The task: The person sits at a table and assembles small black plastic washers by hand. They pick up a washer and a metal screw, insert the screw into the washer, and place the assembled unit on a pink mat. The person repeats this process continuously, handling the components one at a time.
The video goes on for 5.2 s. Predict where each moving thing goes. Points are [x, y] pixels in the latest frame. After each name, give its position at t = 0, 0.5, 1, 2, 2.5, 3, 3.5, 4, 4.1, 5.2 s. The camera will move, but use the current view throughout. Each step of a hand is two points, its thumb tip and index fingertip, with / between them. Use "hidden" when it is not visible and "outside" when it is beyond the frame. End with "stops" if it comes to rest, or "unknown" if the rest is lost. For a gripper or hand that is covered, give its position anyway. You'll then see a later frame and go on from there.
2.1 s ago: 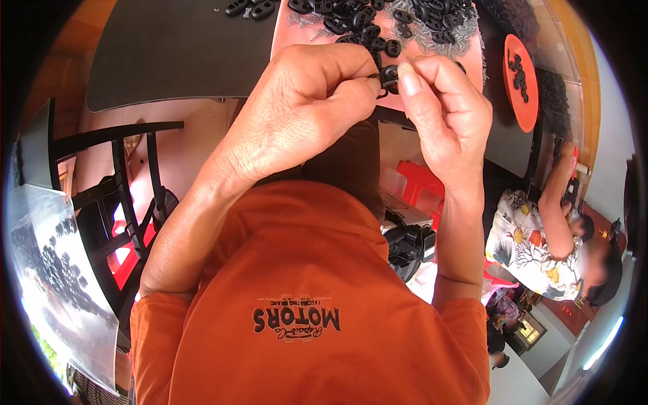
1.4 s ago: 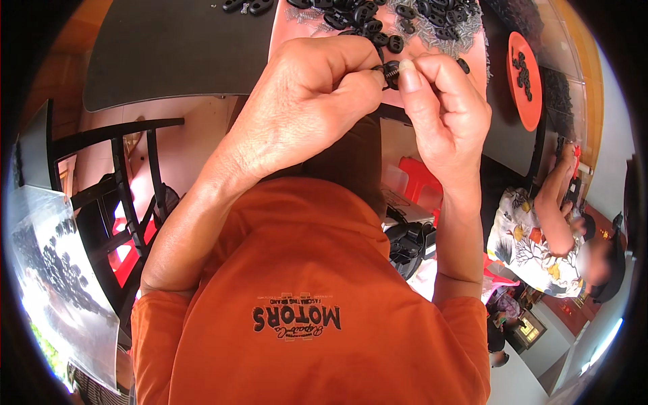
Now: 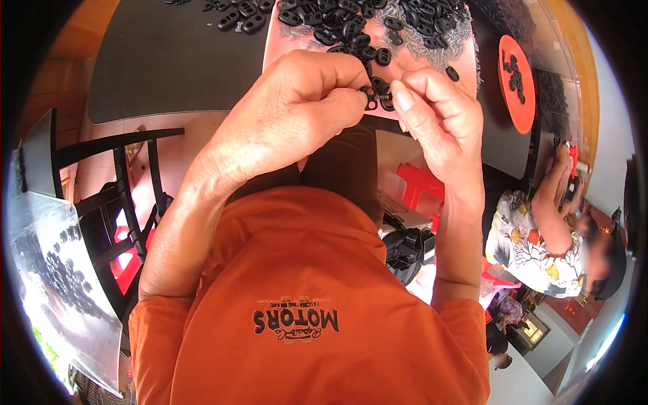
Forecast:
black plastic insert with loops: [369, 98] [371, 100] [368, 100] [370, 98] [370, 86] [374, 85] [371, 83] [356, 70] [357, 72] [353, 79]
small metal spring: [385, 97] [383, 99] [382, 98] [378, 97] [381, 86] [385, 83] [384, 81] [367, 65] [368, 67] [363, 73]
black oval plastic shell: hidden hidden [396, 101] [394, 98] [375, 105] [360, 125] [360, 121] [364, 93] [367, 92] hidden
left hand: [353, 105]/[350, 117] [357, 106]/[354, 117] [356, 101]/[353, 117] [357, 100]/[355, 117] [366, 86]/[366, 102] [369, 84]/[377, 91] [364, 80]/[366, 102] [344, 67]/[356, 85] [344, 68]/[356, 86] [340, 73]/[351, 92]
right hand: [392, 93]/[399, 104] [391, 99]/[395, 107] [405, 91]/[398, 106] [406, 90]/[393, 102] [381, 105]/[385, 110] [368, 125]/[379, 127] [365, 120]/[374, 123] [374, 91]/[376, 83] [377, 90]/[376, 79] [380, 63]/[371, 60]

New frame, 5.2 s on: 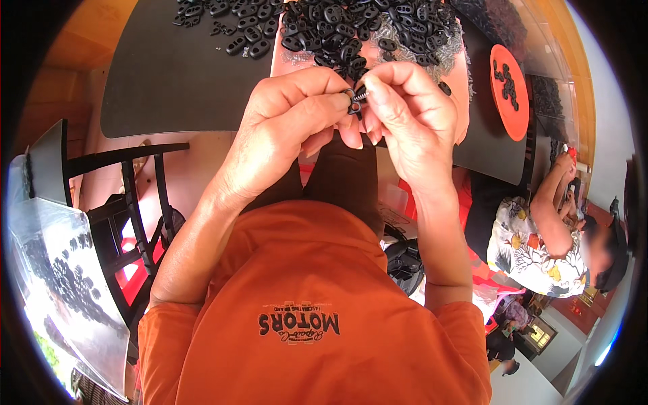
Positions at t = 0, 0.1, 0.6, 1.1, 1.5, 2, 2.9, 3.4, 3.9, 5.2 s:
black plastic insert with loops: [351, 102] [350, 100] [351, 102] [361, 107] [369, 109] [367, 109] [360, 105] [321, 81] [270, 65] [283, 91]
small metal spring: [360, 96] [357, 95] [362, 97] [373, 104] [377, 108] [375, 107] [371, 101] [331, 71] [277, 53] [293, 81]
left hand: [339, 97]/[350, 114] [339, 95]/[349, 112] [337, 98]/[346, 118] [349, 103]/[348, 125] [354, 107]/[354, 128] [351, 107]/[350, 131] [344, 100]/[352, 118] [300, 73]/[313, 97] [248, 60]/[260, 88] [263, 90]/[273, 113]
right hand: [375, 86]/[367, 83] [369, 89]/[362, 88] [390, 97]/[382, 109] [397, 89]/[384, 102] [401, 90]/[386, 109] [398, 92]/[380, 107] [368, 102]/[354, 94] [391, 71]/[390, 67] [358, 94]/[354, 78] [355, 90]/[362, 79]

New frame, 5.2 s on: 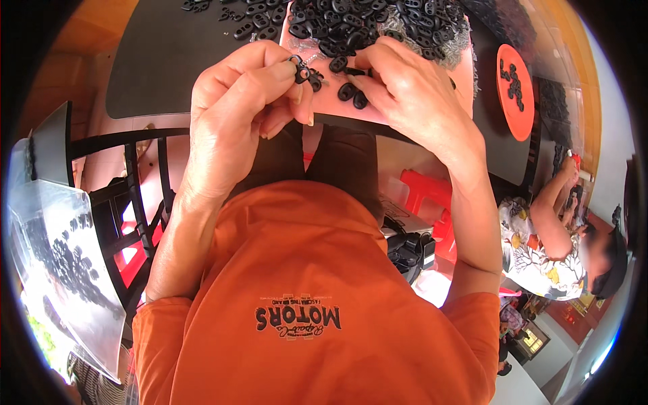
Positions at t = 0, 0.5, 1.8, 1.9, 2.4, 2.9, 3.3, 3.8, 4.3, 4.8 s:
black plastic insert with loops: [299, 70] [388, 87] [423, 91] [428, 94] [420, 95] [416, 91] [413, 89] [429, 83] [421, 99] [409, 108]
small metal spring: [309, 61] [400, 79] [434, 89] [439, 92] [429, 93] hidden hidden hidden hidden hidden
black oval plastic shell: [356, 72] hidden [460, 85] [458, 89] [447, 91] [431, 89] [426, 87] [436, 72] [426, 93] [412, 102]
left hand: [278, 68]/[287, 91] [369, 84]/[385, 105] [407, 80]/[410, 104] [417, 87]/[415, 107] [412, 89]/[408, 110] [407, 88]/[409, 105] [403, 87]/[400, 108] [417, 79]/[423, 99] [416, 79]/[415, 99] [401, 91]/[402, 113]
right hand: [366, 77]/[373, 67] [385, 120]/[389, 117] [474, 70]/[455, 65] [469, 78]/[453, 73] [454, 84]/[443, 76] [437, 79]/[427, 70] [430, 71]/[423, 55] [407, 107]/[433, 53] [412, 115]/[423, 72] [383, 126]/[425, 99]

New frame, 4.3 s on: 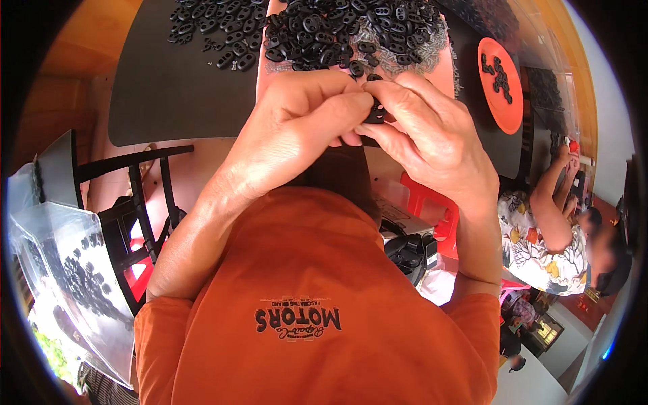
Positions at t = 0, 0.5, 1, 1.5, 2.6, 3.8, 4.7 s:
black plastic insert with loops: [373, 115] [364, 125] hidden hidden [356, 134] hidden hidden
black oval plastic shell: [377, 109] [367, 119] [360, 124] [364, 109] [360, 124] hidden [368, 132]
left hand: [361, 99]/[367, 117] [352, 111]/[357, 131] [343, 114]/[338, 143] [344, 109]/[357, 119] [338, 116]/[342, 139] [336, 125]/[329, 149] [354, 125]/[345, 150]
right hand: [370, 131]/[371, 89] [343, 144]/[380, 114] [339, 148]/[378, 121] [355, 130]/[385, 140] [346, 145]/[361, 108] [337, 147]/[363, 133] [382, 122]/[386, 137]

